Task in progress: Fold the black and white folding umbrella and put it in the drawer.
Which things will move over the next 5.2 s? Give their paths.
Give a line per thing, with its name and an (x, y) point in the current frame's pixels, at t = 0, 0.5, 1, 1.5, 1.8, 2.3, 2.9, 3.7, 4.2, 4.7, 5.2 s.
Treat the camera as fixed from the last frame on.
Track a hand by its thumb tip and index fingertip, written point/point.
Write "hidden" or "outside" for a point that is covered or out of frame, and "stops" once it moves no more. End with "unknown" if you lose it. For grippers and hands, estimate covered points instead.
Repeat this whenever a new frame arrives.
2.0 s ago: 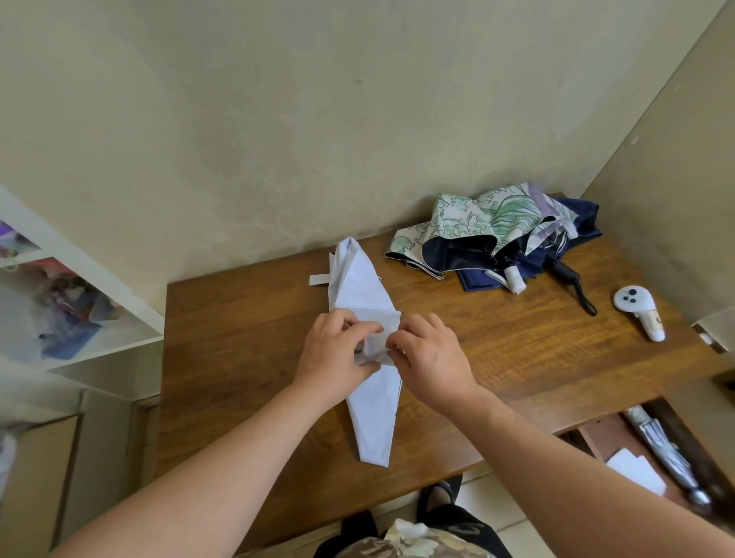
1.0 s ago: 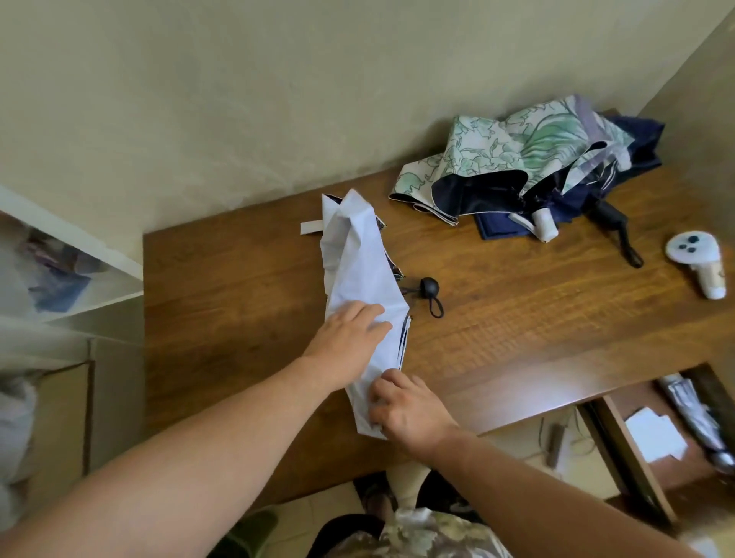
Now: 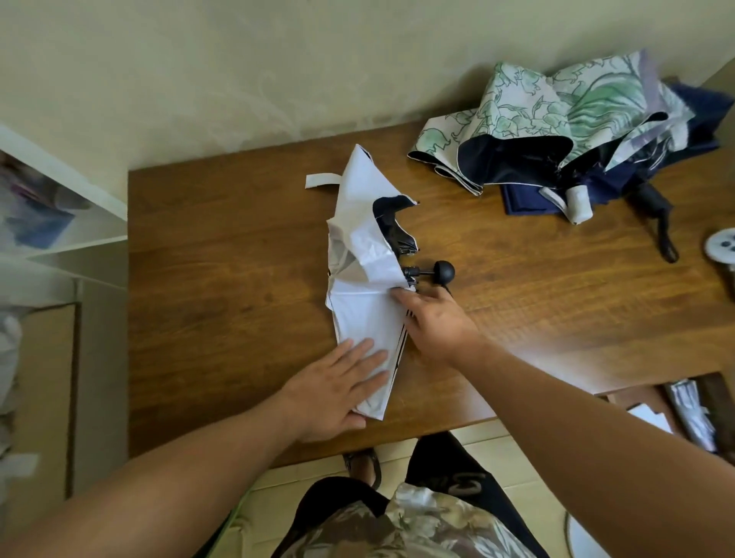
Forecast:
left hand: (368, 416)/(387, 367) (373, 368)/(357, 388) (397, 245)/(384, 246) (392, 274)/(393, 266) (354, 279)/(373, 275) (364, 271)/(361, 283) (372, 227)/(384, 245) (380, 236)/(379, 207) (393, 237)/(396, 199) (375, 229)/(378, 209) (376, 230)/(383, 220)
right hand: (407, 314)/(393, 284) (382, 358)/(387, 310) (381, 382)/(383, 325) (403, 235)/(415, 193) (397, 244)/(388, 196) (423, 210)/(431, 190) (402, 245)/(398, 225) (409, 235)/(420, 201) (421, 240)/(419, 209) (421, 235)/(419, 237) (398, 261)/(401, 216)

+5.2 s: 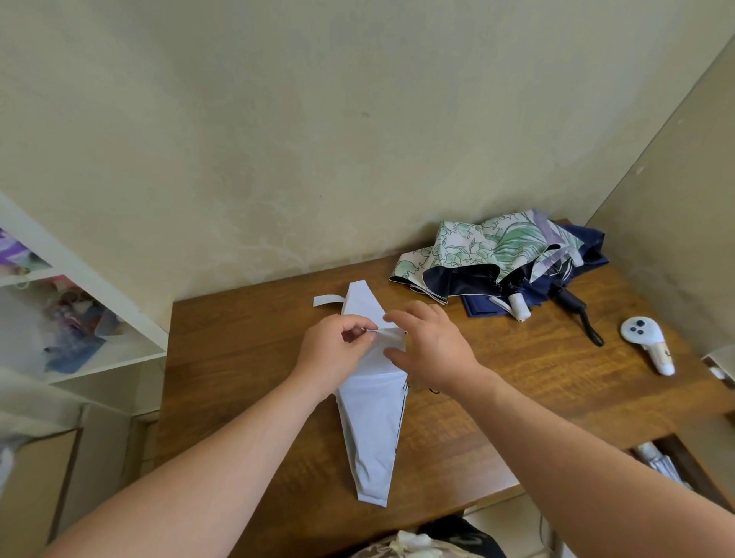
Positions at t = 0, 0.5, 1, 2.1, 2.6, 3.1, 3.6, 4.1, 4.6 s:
left hand: (373, 331)/(376, 324) (374, 392)/(377, 374) (361, 415)/(392, 385) (372, 459)/(366, 455) (366, 485)/(368, 485) (370, 492)/(369, 496) (340, 469)/(345, 451) (374, 436)/(391, 405) (381, 525)/(384, 467)
right hand: (389, 351)/(388, 321) (389, 396)/(391, 390) (386, 450)/(392, 449) (401, 434)/(410, 436) (393, 461)/(398, 459) (385, 482)/(378, 477) (388, 520)/(385, 511) (389, 500)/(390, 501) (387, 424)/(380, 400)

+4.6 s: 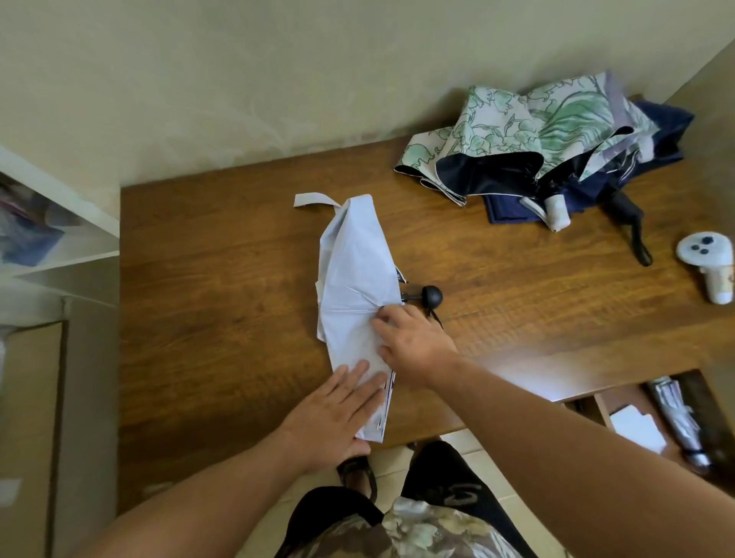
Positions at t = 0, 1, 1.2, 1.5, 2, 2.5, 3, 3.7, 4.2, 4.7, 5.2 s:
left hand: (367, 442)/(373, 386) (378, 364)/(378, 311) (376, 381)/(378, 322) (379, 397)/(386, 327) (370, 480)/(388, 429) (340, 233)/(328, 229) (355, 209)/(360, 217) (331, 209)/(313, 200) (317, 231)/(319, 203) (328, 233)/(307, 193) (323, 232)/(329, 220)
right hand: (379, 345)/(373, 317) (378, 388)/(369, 326) (399, 397)/(377, 352) (409, 342)/(394, 329) (412, 346)/(385, 313) (378, 374)/(383, 309) (378, 372)/(381, 308) (398, 301)/(399, 306) (353, 227)/(353, 183) (360, 228)/(361, 199) (366, 224)/(367, 224)

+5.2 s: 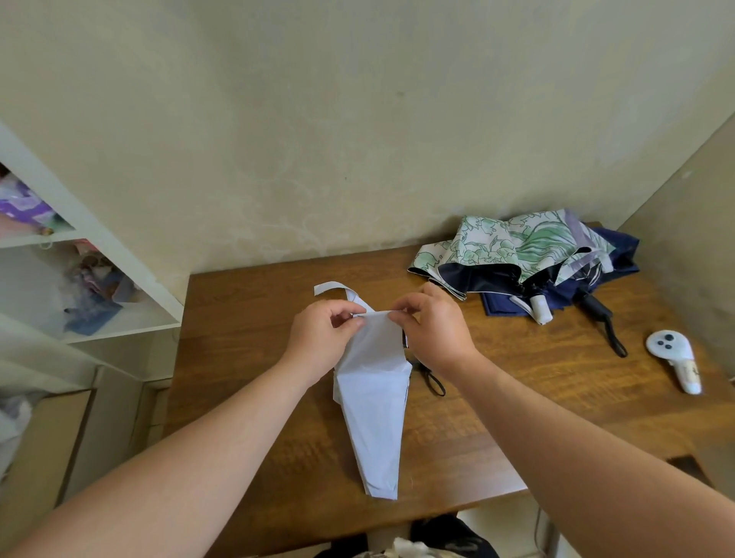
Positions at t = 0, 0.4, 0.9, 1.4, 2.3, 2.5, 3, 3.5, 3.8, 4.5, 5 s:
left hand: (361, 316)/(366, 308) (372, 336)/(367, 322) (367, 392)/(378, 366) (348, 398)/(377, 382) (381, 431)/(392, 387) (381, 464)/(385, 416) (392, 540)/(396, 476) (394, 550)/(403, 484) (372, 459)/(388, 436) (387, 469)/(375, 403) (386, 473)/(375, 404)
right hand: (393, 311)/(393, 312) (386, 334)/(383, 330) (385, 406)/(383, 403) (392, 479)/(396, 467) (406, 408)/(396, 378) (411, 415)/(395, 380) (421, 423)/(395, 386) (392, 445)/(381, 407) (395, 456)/(395, 395) (391, 417)/(393, 413) (438, 513)/(433, 505)

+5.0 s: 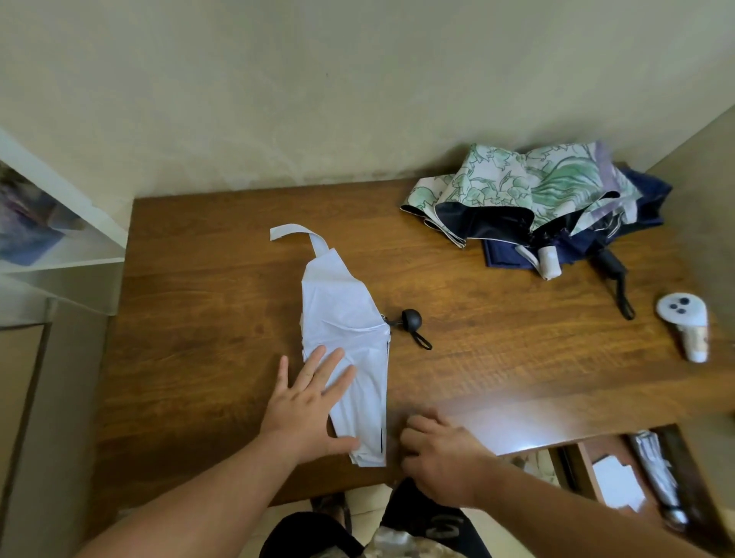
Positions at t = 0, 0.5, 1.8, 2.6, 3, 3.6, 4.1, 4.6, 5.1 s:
left hand: (361, 437)/(353, 361) (362, 440)/(369, 380) (357, 256)/(330, 234) (318, 256)/(319, 248) (336, 271)/(342, 271) (340, 355)/(345, 349) (339, 362)/(336, 337) (339, 379)/(341, 369) (336, 403)/(341, 392)
right hand: (414, 478)/(410, 468) (395, 390)/(368, 355) (372, 415)/(365, 346) (372, 415)/(364, 346) (372, 415)/(366, 346) (378, 384)/(380, 354) (363, 353)/(370, 311) (381, 403)/(368, 373) (396, 447)/(390, 434)

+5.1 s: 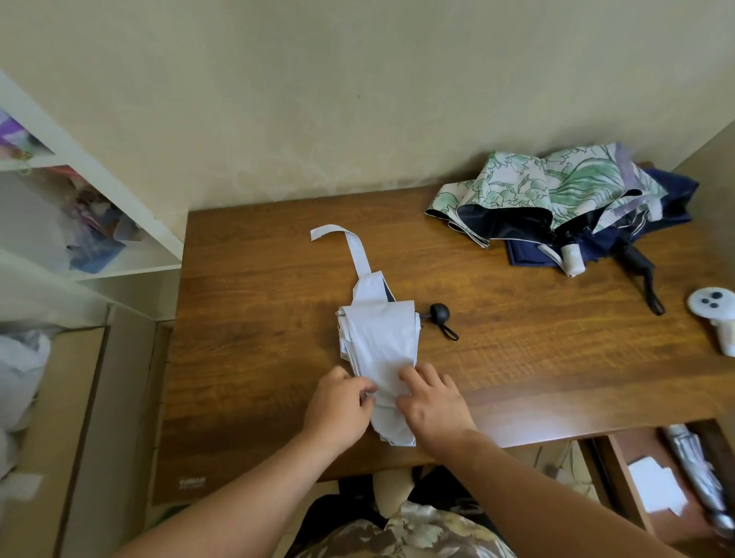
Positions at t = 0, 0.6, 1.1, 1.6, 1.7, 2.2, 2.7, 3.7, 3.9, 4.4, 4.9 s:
left hand: (370, 389)/(374, 381) (373, 366)/(391, 342) (395, 390)/(401, 350) (386, 488)/(400, 431) (383, 498)/(404, 454) (383, 413)/(383, 365) (390, 417)/(390, 359) (368, 287)/(338, 280) (364, 254)/(360, 257) (346, 224)/(347, 235) (366, 280)/(347, 242)
right hand: (427, 432)/(421, 419) (423, 439)/(410, 426) (410, 430)/(404, 424) (402, 365)/(394, 350) (395, 363)/(387, 347) (391, 412)/(385, 355) (408, 381)/(408, 369) (397, 387)/(388, 345) stops

